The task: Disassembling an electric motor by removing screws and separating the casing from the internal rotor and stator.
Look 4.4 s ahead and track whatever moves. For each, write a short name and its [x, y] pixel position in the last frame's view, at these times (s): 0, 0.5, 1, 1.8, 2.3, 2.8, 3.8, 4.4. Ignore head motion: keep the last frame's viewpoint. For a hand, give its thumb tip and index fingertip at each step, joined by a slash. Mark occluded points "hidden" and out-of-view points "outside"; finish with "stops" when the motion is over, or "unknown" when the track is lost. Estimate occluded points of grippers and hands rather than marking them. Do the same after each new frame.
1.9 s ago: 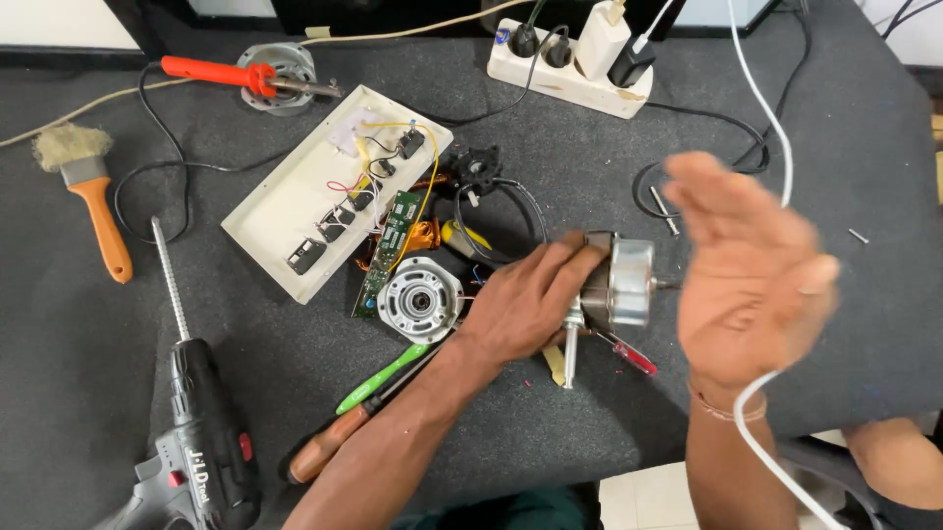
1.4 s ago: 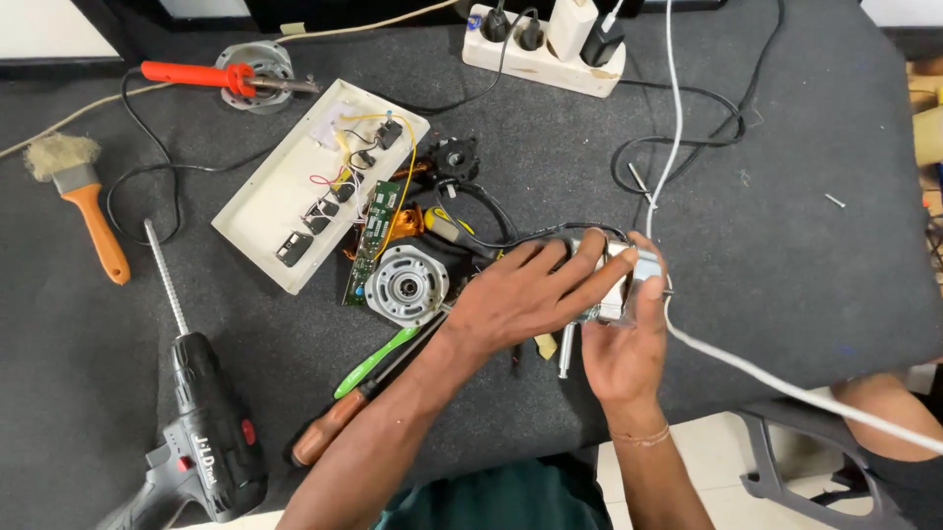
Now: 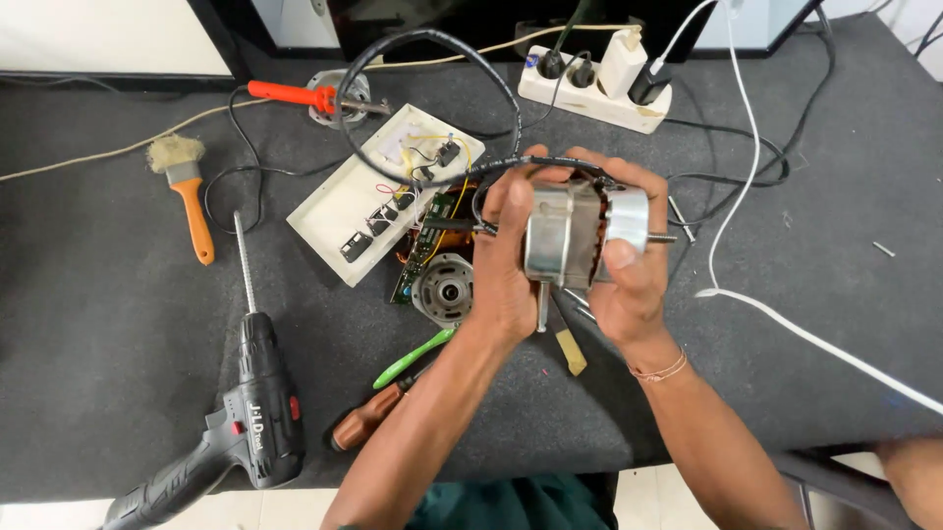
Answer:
silver motor housing with rotor shaft: [548, 234] [553, 223] [572, 222] [566, 218] [560, 231] [553, 235] [529, 237] [541, 251]
stator with copper windings: [584, 236] [579, 223] [597, 221] [592, 217] [586, 233] [578, 240] [552, 242] [567, 256]
silver motor rear end cap: [626, 228] [607, 222] [621, 227] [616, 221] [616, 233] [606, 244] [577, 244] [597, 263]
black motor power cable: [479, 165] [486, 215] [507, 206] [506, 198] [492, 223] [493, 220] [475, 224] [483, 235]
left hand: [526, 186]/[548, 173] [532, 181]/[553, 192] [544, 194]/[571, 194] [546, 172]/[574, 165] [531, 179]/[573, 158] [553, 182]/[611, 186] [531, 188]/[571, 198] [545, 198]/[595, 204]
right hand: [614, 244]/[609, 164] [626, 183]/[585, 172] [625, 179]/[570, 164] [630, 178]/[574, 167] [636, 185]/[584, 182] [643, 198]/[618, 156] [584, 233]/[565, 106] [567, 282]/[601, 214]

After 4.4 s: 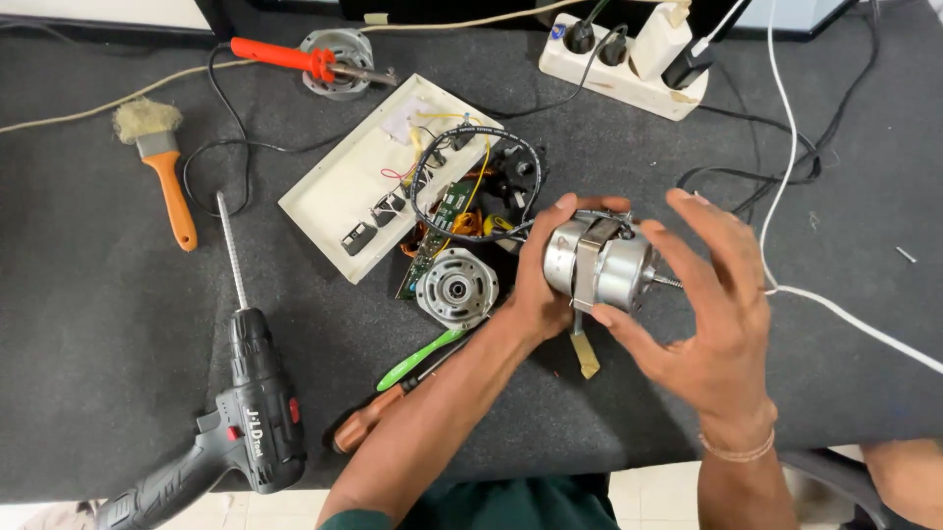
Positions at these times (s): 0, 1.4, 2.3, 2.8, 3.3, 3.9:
silver motor housing with rotor shaft: [564, 256] [574, 251] [578, 248] [587, 250] [589, 258] [621, 273]
stator with copper windings: [592, 264] [600, 258] [605, 254] [615, 254] [619, 261] [647, 261]
silver motor rear end cap: [625, 272] [634, 257] [637, 252] [646, 244] [650, 258] [671, 251]
black motor power cable: [501, 236] [509, 228] [513, 227] [510, 236] [503, 253] [536, 285]
left hand: [572, 199]/[625, 208] [581, 195]/[626, 198] [588, 186]/[620, 195] [581, 185]/[605, 205] [573, 201]/[619, 200] [597, 244]/[626, 218]
right hand: [600, 302]/[644, 229] [618, 270]/[648, 216] [621, 260]/[659, 208] [660, 258]/[655, 199] [585, 313]/[686, 263] [645, 283]/[671, 263]

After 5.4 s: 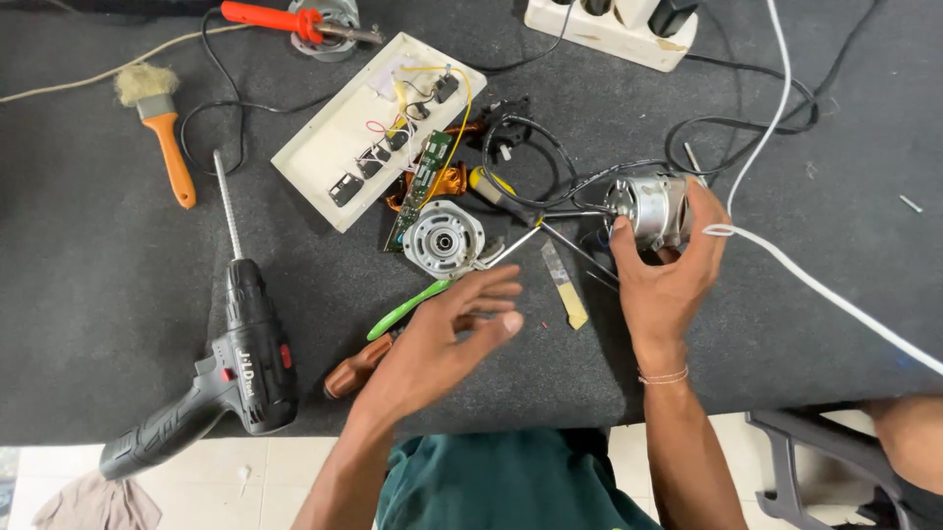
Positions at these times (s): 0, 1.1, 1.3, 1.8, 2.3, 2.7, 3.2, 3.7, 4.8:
green circuit board: [418, 188] [403, 160] [385, 162] [392, 180] [386, 187] stops
white switch panel with wires: [379, 130] [380, 105] [379, 104] [384, 118] stops
black motor power cable: [567, 194] [565, 193] [569, 192] [571, 190] [568, 193] [567, 192] [532, 137] [525, 137] [510, 138]
left hand: [516, 326]/[519, 269] [404, 213]/[375, 177] [389, 208]/[361, 189] [344, 209]/[336, 209] [346, 272]/[352, 248] [422, 264]/[427, 254] [626, 196]/[635, 184] [627, 191]/[637, 182] [646, 175]/[649, 189]

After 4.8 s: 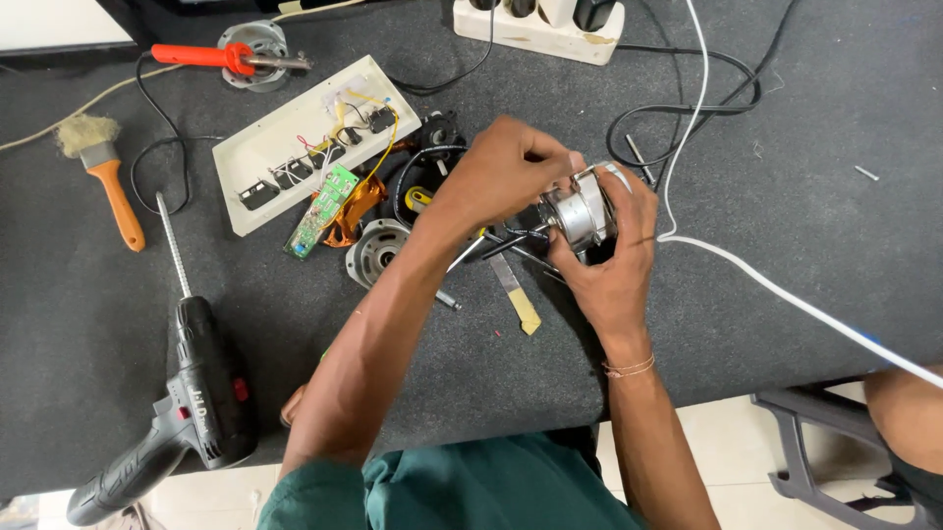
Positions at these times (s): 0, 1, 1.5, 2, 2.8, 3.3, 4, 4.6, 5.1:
silver motor housing with rotor shaft: [575, 218] [573, 219] [565, 225] [556, 231] stops
stator with copper windings: [597, 206] [595, 209] [587, 211] [577, 221] stops
silver motor rear end cap: [614, 184] [613, 183] [605, 186] [594, 193] stops
left hand: [568, 175]/[576, 188] [580, 177]/[585, 180] [571, 181]/[578, 181] [556, 191]/[565, 186] [559, 194]/[565, 189] [557, 192]/[562, 189] [562, 190]/[567, 183] [554, 190]/[569, 185] [545, 191]/[556, 195]
right hand: [548, 231]/[599, 173] [548, 230]/[599, 171] [543, 237]/[596, 182] [538, 239]/[581, 201] [539, 240]/[579, 208] [538, 239]/[581, 206] stops

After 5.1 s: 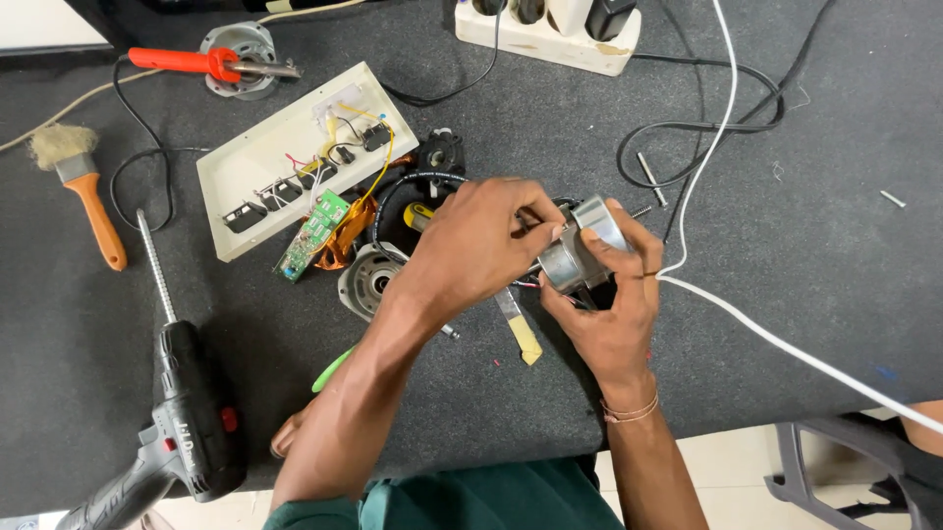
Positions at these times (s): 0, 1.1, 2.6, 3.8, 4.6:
silver motor housing with rotor shaft: [561, 266] [563, 241] [512, 280] [415, 273] [491, 236]
stator with copper windings: [585, 255] [596, 222] [592, 252] [618, 226] [618, 226]
silver motor rear end cap: [601, 227] [616, 208] [626, 242] [682, 197] [717, 202]
black motor power cable: [411, 178] [488, 227] [519, 205] [454, 162] [454, 162]
left hand: [551, 228]/[562, 231] [318, 302]/[310, 277] [548, 325]/[502, 248] [384, 252]/[418, 252] [473, 212]/[493, 237]
right hand: [538, 273]/[585, 237] [546, 262]/[627, 200] [585, 272]/[615, 211] [734, 199]/[729, 192] [708, 233]/[704, 222]

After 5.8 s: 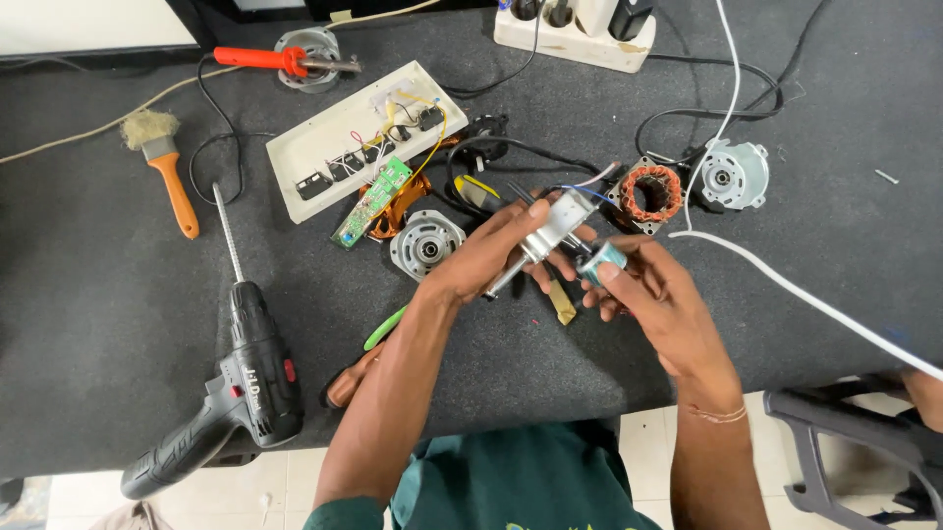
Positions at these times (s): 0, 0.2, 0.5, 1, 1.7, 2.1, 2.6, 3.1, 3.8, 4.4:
silver motor housing with rotor shaft: [560, 230] [570, 264] [610, 298] [651, 296] [601, 264] [600, 253] [597, 239] [624, 141] [617, 163] [614, 165]
green toothbrush: [386, 327] [386, 327] [386, 327] [386, 327] [386, 327] [386, 327] [386, 327] [386, 327] [420, 298] [413, 307]
black motor power cable: [494, 141] [494, 141] [494, 180] [552, 178] [455, 211] stops
left hand: [549, 201]/[577, 206] [566, 213]/[587, 234] [537, 202]/[532, 206] [542, 207]/[500, 146] [572, 251]/[569, 237] [570, 233]/[568, 227] [573, 223]/[555, 198] [465, 308]/[469, 296] [419, 320]/[403, 307] [380, 331]/[382, 329]
right hand: [600, 263]/[595, 250] [592, 279]/[590, 282] [635, 311]/[632, 314] [670, 306]/[644, 321] [631, 314]/[588, 304] [688, 257]/[628, 244] [655, 210]/[590, 193] [681, 127]/[615, 104] [665, 136]/[622, 132] [666, 134]/[622, 133]

